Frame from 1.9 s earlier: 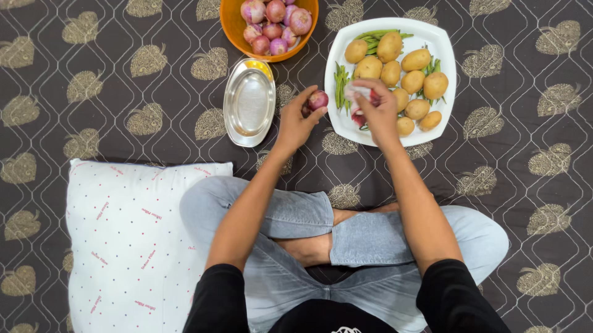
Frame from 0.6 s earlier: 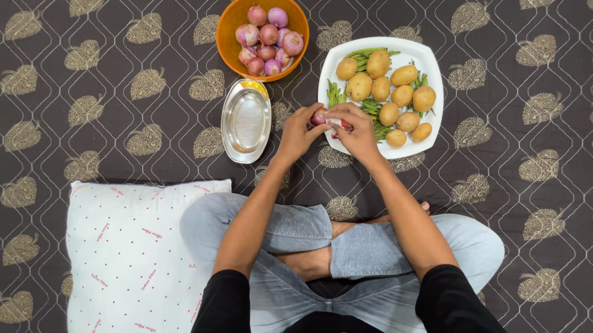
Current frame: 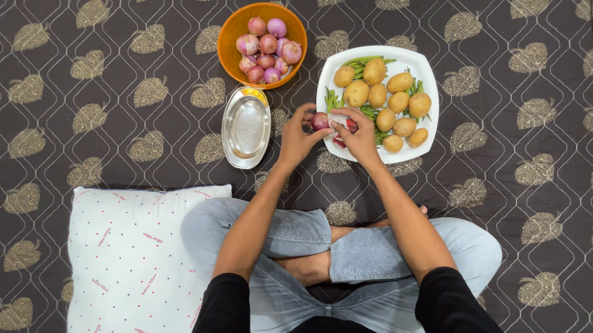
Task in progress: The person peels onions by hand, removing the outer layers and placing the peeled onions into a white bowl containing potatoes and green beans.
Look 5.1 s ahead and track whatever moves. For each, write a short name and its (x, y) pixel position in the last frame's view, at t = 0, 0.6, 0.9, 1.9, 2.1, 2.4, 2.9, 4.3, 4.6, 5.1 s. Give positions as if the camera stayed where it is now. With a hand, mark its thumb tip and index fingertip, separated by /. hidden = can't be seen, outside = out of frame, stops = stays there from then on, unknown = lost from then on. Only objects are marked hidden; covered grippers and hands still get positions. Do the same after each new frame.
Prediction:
dark red onion: (320, 121) (322, 121) (320, 120) (322, 120) (325, 121) (326, 121) (323, 116) (327, 116) stops
left hand: (331, 132)/(316, 108) (332, 134)/(323, 106) (331, 131)/(320, 109) (331, 129)/(320, 110) (331, 131)/(323, 111) (330, 132)/(324, 112) (330, 123)/(324, 100) (323, 109)/(322, 109) (319, 107)/(323, 100) (324, 109)/(325, 105)

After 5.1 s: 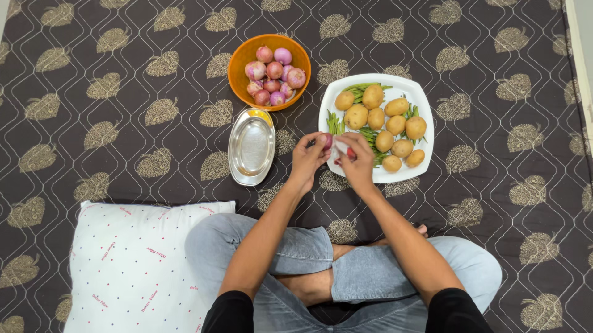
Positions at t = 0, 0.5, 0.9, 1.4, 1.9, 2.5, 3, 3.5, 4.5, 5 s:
white and red cloth: (342, 152) (340, 152) (342, 150) (342, 149) (341, 152) (341, 153) (342, 151) (341, 154) (346, 148) (396, 124)
left hand: (323, 139)/(324, 135) (323, 139)/(323, 140) (322, 139)/(324, 141) (324, 139)/(329, 134) (321, 137)/(325, 139) (317, 133)/(324, 138) (319, 136)/(323, 138) (320, 135)/(321, 131) (336, 157)/(334, 133) (338, 146)/(330, 126)
right hand: (341, 152)/(337, 138) (343, 153)/(336, 137) (343, 151)/(337, 136) (337, 145)/(338, 135) (336, 149)/(335, 139) (333, 149)/(334, 139) (338, 146)/(338, 135) (333, 150)/(335, 141) (340, 148)/(339, 141) (390, 117)/(395, 108)

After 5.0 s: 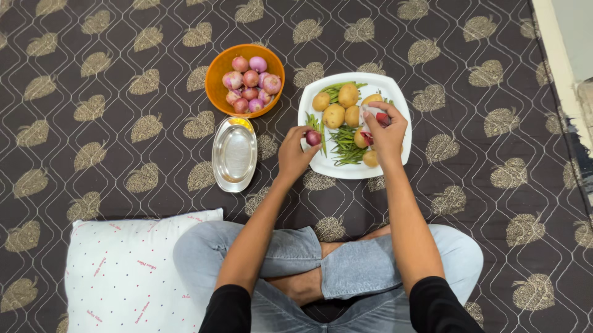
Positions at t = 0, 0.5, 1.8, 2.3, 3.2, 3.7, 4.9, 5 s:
dark red onion: (313, 138) (327, 134) stops
pale pink onion: (271, 84) (271, 84) (295, 148) (305, 154) (307, 151) (310, 149) (300, 146) (304, 147)
white and red cloth: (372, 121) (374, 123) (333, 139) (323, 151) (327, 151) (329, 150) (318, 156) (323, 153)
left hand: (320, 147)/(310, 129) (328, 136)/(310, 119) (306, 157)/(294, 137) (314, 161)/(307, 142) (315, 158)/(308, 141) (316, 161)/(310, 139) (306, 150)/(306, 137) (307, 151)/(308, 139)
right hand: (365, 115)/(369, 106) (376, 111)/(376, 105) (328, 140)/(326, 126) (320, 152)/(314, 142) (324, 148)/(319, 139) (324, 146)/(321, 137) (315, 156)/(310, 148) (321, 152)/(316, 143)

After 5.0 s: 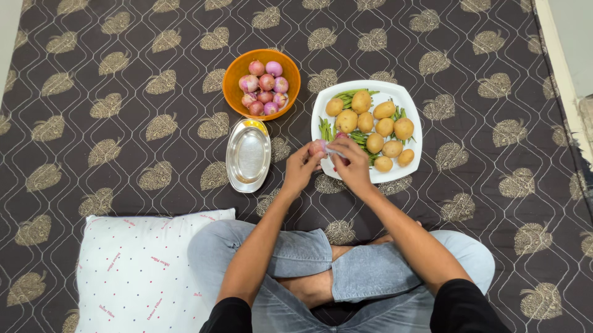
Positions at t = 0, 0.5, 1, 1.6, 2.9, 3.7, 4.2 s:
left hand: (320, 153)/(320, 142) (322, 154)/(323, 143) (323, 156)/(318, 140) (328, 165)/(322, 143) stops
right hand: (334, 155)/(330, 146) (334, 154)/(331, 147) (337, 153)/(333, 144) (341, 149)/(339, 139) (331, 158)/(326, 151) (336, 151)/(334, 141) (329, 159)/(324, 151)

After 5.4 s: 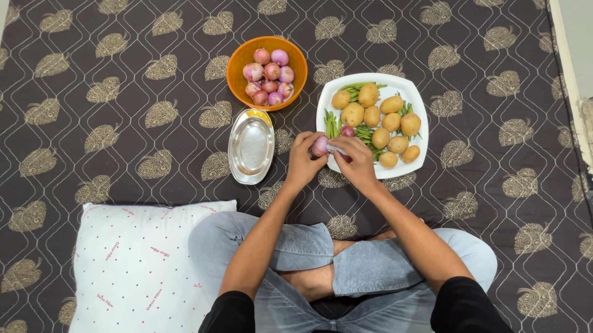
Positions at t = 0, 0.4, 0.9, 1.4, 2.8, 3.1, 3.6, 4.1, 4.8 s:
pale pink onion: (320, 146) (323, 147) (324, 149) (322, 148) (321, 149) (320, 150) (324, 151) (326, 144) (361, 132)
white and red cloth: (337, 152) (339, 152) (340, 150) (336, 152) (337, 153) (336, 153) (342, 148) (402, 118) (397, 118)
left hand: (325, 156)/(321, 134) (327, 157)/(323, 134) (328, 159)/(327, 137) (325, 158)/(323, 135) (325, 159)/(323, 136) (324, 159)/(325, 138) (328, 158)/(323, 136) (333, 153)/(322, 134) (320, 113)/(308, 100)
right hand: (333, 151)/(331, 143) (335, 151)/(334, 143) (337, 149)/(333, 141) (332, 152)/(330, 145) (333, 153)/(330, 145) (332, 153)/(330, 146) (336, 146)/(335, 138) (400, 111)/(405, 102) (405, 111)/(404, 99)

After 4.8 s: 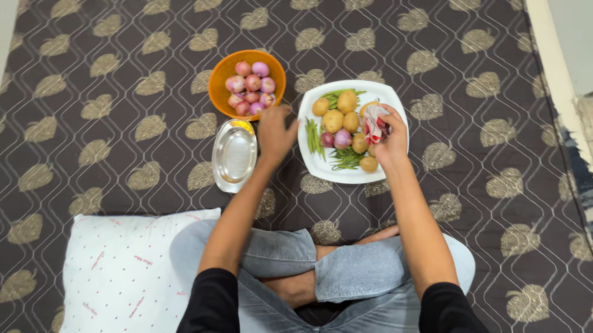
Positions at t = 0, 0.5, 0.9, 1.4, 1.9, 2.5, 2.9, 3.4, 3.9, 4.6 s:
reddish pink onion: (243, 108) (254, 117) (263, 124) (275, 132) (306, 154) (298, 146) (300, 146) (301, 148) (310, 152) (303, 149)
white and red cloth: (375, 123) (349, 131) (350, 130) (335, 133) (320, 148) (316, 154) (317, 152) (317, 153) (325, 149) (320, 150)
left hand: (301, 121)/(289, 109) (242, 100)/(242, 98) (241, 97)/(242, 95) (284, 142)/(276, 122) (311, 162)/(308, 141) (304, 155)/(299, 135) (305, 153)/(302, 136) (305, 155)/(305, 138) (311, 158)/(310, 142) (303, 151)/(307, 140)
right hand: (382, 116)/(381, 105) (348, 127)/(350, 114) (348, 124)/(352, 113) (330, 131)/(330, 119) (318, 149)/(310, 138) (316, 155)/(307, 145) (313, 150)/(309, 138) (319, 155)/(310, 144) (321, 147)/(316, 136) (320, 152)/(312, 141)

